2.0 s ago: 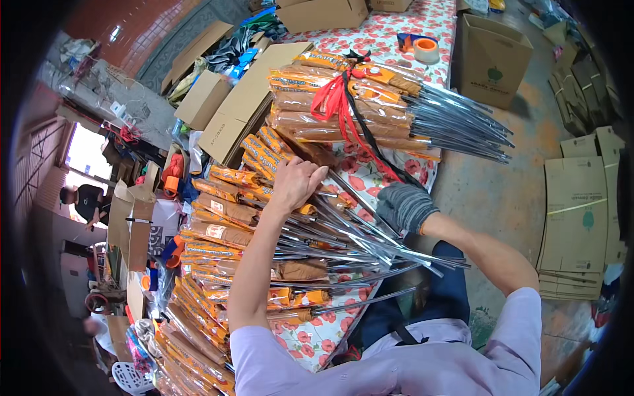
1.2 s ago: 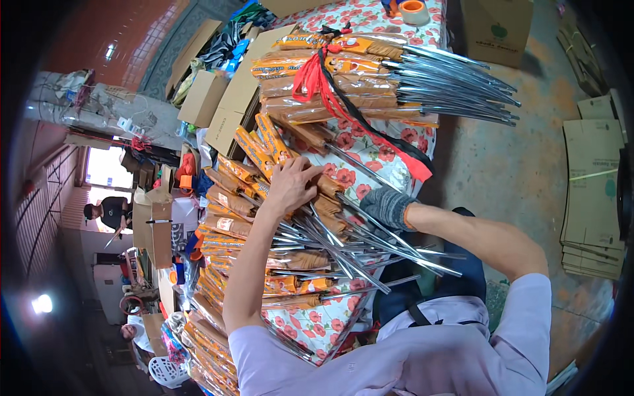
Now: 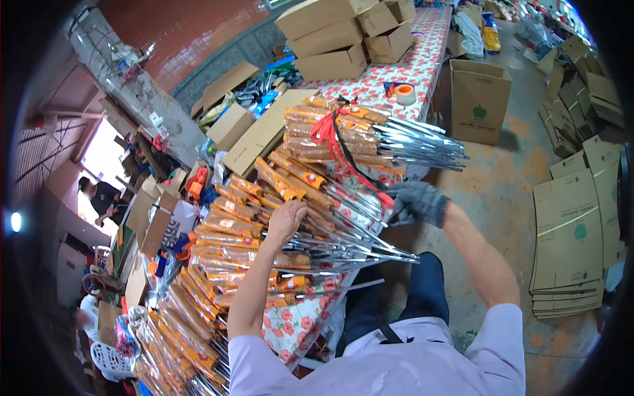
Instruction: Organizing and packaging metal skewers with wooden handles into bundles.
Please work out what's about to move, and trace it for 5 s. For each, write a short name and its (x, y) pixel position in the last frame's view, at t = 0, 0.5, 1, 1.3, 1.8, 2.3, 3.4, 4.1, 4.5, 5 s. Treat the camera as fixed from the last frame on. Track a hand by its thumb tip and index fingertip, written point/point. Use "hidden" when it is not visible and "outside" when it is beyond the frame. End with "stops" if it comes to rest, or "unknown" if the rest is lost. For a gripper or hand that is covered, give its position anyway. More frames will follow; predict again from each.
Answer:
dark metal pliers: (394, 214) (367, 251) (325, 311) (319, 295) (345, 162) (346, 131) (334, 176) (421, 217) (465, 239) hidden
ribbon-tied bundle of orange wrapped rods: (362, 136) (362, 136) (362, 136) (362, 136) (353, 132) (345, 109) stops
loose pile of orange wrapped rods: (282, 228) (270, 241) (270, 241) (270, 241) (280, 240) (286, 244) (305, 204) (296, 196) (304, 176) (304, 176)
metal rod with brown wrapped end: hidden hidden hidden hidden hidden (287, 310) (299, 250) (288, 251) stops
left hand: (304, 210)/(303, 204) (351, 287)/(340, 242) (324, 298)/(329, 290) (328, 297)/(318, 279) (231, 288)/(228, 300) (231, 265)/(221, 277) (250, 211)/(234, 222) (249, 247)/(251, 250) (374, 303)/(367, 289) (374, 338)/(370, 338)
right hand: (398, 193)/(390, 193) (416, 252)/(400, 255) (333, 312)/(322, 294) (323, 296)/(311, 280) (354, 152)/(344, 144) (354, 129)/(349, 121) (340, 174)/(337, 163) (393, 175)/(390, 168) (458, 246)/(460, 247) (440, 286)/(442, 285)

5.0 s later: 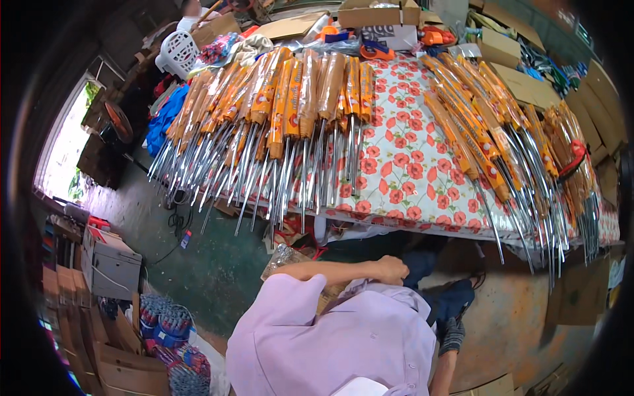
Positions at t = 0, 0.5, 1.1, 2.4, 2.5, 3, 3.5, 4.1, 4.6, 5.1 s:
dark metal pliers: hidden hidden hidden hidden hidden hidden (338, 220) (360, 228) (467, 278) hidden
metal rod with brown and orange wrapper: hidden (278, 115) (278, 115) (278, 115) (269, 113) (259, 94) (278, 101) (215, 95) (223, 100) hidden
left hand: (400, 283)/(396, 277) (296, 166)/(278, 144) (283, 146)/(273, 128) (280, 133)/(272, 122) (285, 134)/(272, 120) (273, 110)/(270, 106) (288, 87)/(285, 86) (235, 114)/(232, 102) (220, 110)/(216, 98) (342, 283)/(348, 274)
right hand: (450, 318)/(450, 320) (447, 307)/(448, 307) (451, 305)/(450, 306) (452, 300)/(448, 305) (452, 295)/(448, 300) (458, 294)/(465, 290) (325, 229)/(325, 223) (352, 234)/(355, 226) (452, 279)/(457, 277) (405, 369)/(402, 369)

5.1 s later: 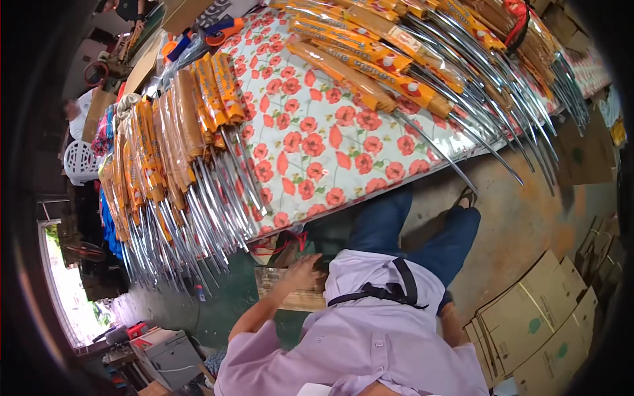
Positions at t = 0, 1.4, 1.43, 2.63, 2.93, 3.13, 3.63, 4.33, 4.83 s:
dark metal pliers: hidden (477, 249) (478, 248) (458, 221) (458, 222) (457, 222) (457, 223) (459, 227) (466, 233)
metal rod with brown wrapped end: (369, 94) (369, 94) (369, 94) (365, 159) (368, 160) (368, 162) (369, 163) (373, 166) (333, 156)
left hand: (317, 281)/(317, 268) (335, 254)/(334, 245) (342, 250)/(342, 240) (471, 216)/(477, 210) (472, 220)/(482, 213) (471, 220)/(482, 214) (470, 222)/(481, 215) (470, 223)/(480, 218) (442, 196)/(446, 187)
right hand: (437, 295)/(435, 294) (470, 246)/(467, 252) (472, 245)/(469, 252) (445, 230)/(460, 214) (446, 226)/(462, 213) (445, 225)/(461, 212) (446, 221)/(457, 210) (448, 223)/(457, 214) (452, 233)/(463, 222)

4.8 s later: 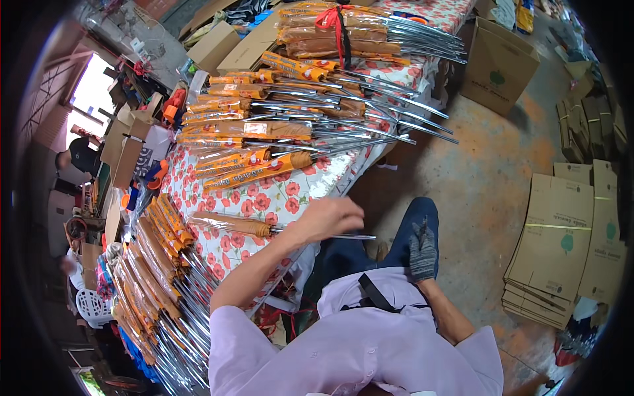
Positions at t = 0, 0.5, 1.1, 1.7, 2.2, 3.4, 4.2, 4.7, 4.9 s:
dark metal pliers: (423, 232) (408, 227) (405, 229) (409, 228) (403, 230) (401, 234) (408, 234) (402, 230) (398, 225)
metal rod with orange printed wrapper: (287, 163) (286, 168) (288, 202) (294, 207) (292, 211) (282, 215) (257, 216) stops
metal rod with brown and orange wrapper: hidden hidden (260, 162) (260, 162) (260, 162) (260, 162) (255, 163) (260, 198) (272, 204)
left hand: (355, 217)/(357, 208) (334, 168)/(336, 158) (326, 213)/(331, 204) (359, 218)/(364, 211) (353, 220)/(360, 212) (345, 225)/(348, 218) (289, 156)/(295, 143) (330, 193)/(346, 182) (352, 204)/(360, 194)
right hand: (409, 239)/(415, 224) (400, 236)/(402, 223) (393, 235)/(396, 218) (395, 235)/(400, 219) (389, 238)/(394, 220) (385, 241)/(388, 232) (399, 240)/(400, 229) (393, 236)/(394, 223) (388, 234)/(391, 220)

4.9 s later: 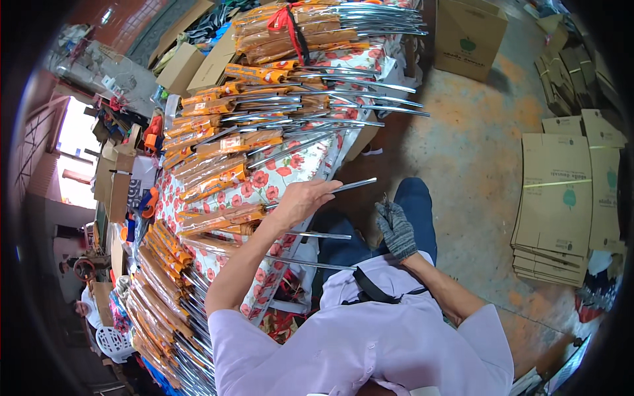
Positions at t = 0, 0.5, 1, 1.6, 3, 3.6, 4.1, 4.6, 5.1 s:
dark metal pliers: (386, 210) (379, 210) (377, 212) (375, 211) (387, 214) (380, 204) stops
metal rod with brown and orange wrapper: (255, 212) (257, 220) (257, 222) (256, 222) (247, 245) stops
metal rod with orange printed wrapper: (238, 174) (238, 174) (238, 174) (238, 174) (238, 174) (258, 199) (264, 201) stops
left hand: (332, 198)/(338, 186) (339, 208)/(339, 200) (339, 212)/(338, 204) (339, 212)/(338, 203) (300, 219)/(296, 206) (325, 191)/(327, 184) (335, 196)/(336, 190) stops
right hand: (378, 221)/(378, 206) (368, 222)/(368, 206) (368, 222)/(367, 204) (364, 221)/(367, 203) (379, 223)/(378, 210) (371, 214)/(372, 201) (362, 210)/(371, 191) (362, 208)/(367, 194) (364, 209)/(370, 200)

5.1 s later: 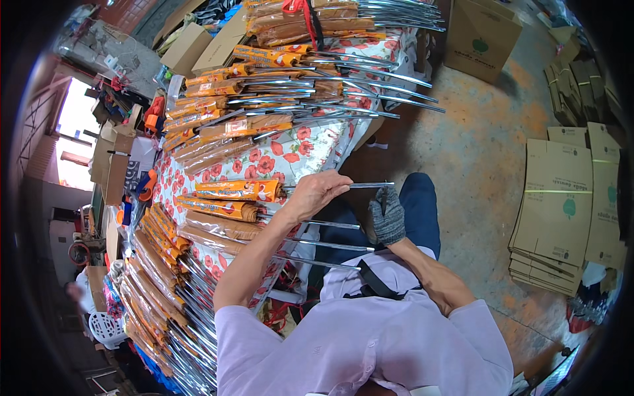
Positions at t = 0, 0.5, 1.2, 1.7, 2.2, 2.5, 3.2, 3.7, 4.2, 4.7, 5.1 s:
dark metal pliers: (383, 196) (390, 199) (327, 223) (299, 259) (258, 263) (278, 255) (315, 205) (337, 121) (370, 148) (338, 158) (324, 166)
metal rod with brown wrapped end: (241, 249) (241, 249) (241, 249) (217, 265) (141, 314) hidden hidden hidden hidden hidden hidden
metal rod with orange printed wrapper: (245, 211) (245, 211) (245, 211) (224, 228) (141, 289) (156, 296) hidden hidden hidden hidden hidden
metal rod with brown and orange wrapper: (250, 233) (250, 233) (250, 233) (227, 249) (144, 306) hidden hidden hidden hidden hidden hidden
metal rod with orange printed wrapper: (269, 189) (271, 189) (248, 204) (236, 217) (149, 283) (168, 286) hidden hidden hidden hidden hidden
small bunch of brown wrapped rods: hidden hidden (244, 137) (244, 137) (244, 137) (244, 137) (244, 137) (249, 140) (265, 160) (257, 178) (257, 178)
left hand: (346, 189)/(349, 182) (345, 192)/(346, 185) (304, 264)/(306, 260) (270, 257)/(270, 253) (169, 311)/(173, 307) (177, 324)/(180, 326) (167, 314)/(161, 318) (221, 157)/(212, 146) (236, 165)/(227, 154) (211, 137)/(205, 119) (237, 124)/(244, 106)
right hand: (371, 201)/(378, 192) (382, 204)/(385, 190) (320, 247)/(321, 239) (300, 285)/(294, 275) (268, 285)/(261, 273) (283, 275)/(280, 264) (317, 222)/(316, 208) (345, 129)/(346, 122) (375, 151)/(380, 148) (349, 169)/(351, 162) (340, 173)/(329, 163)

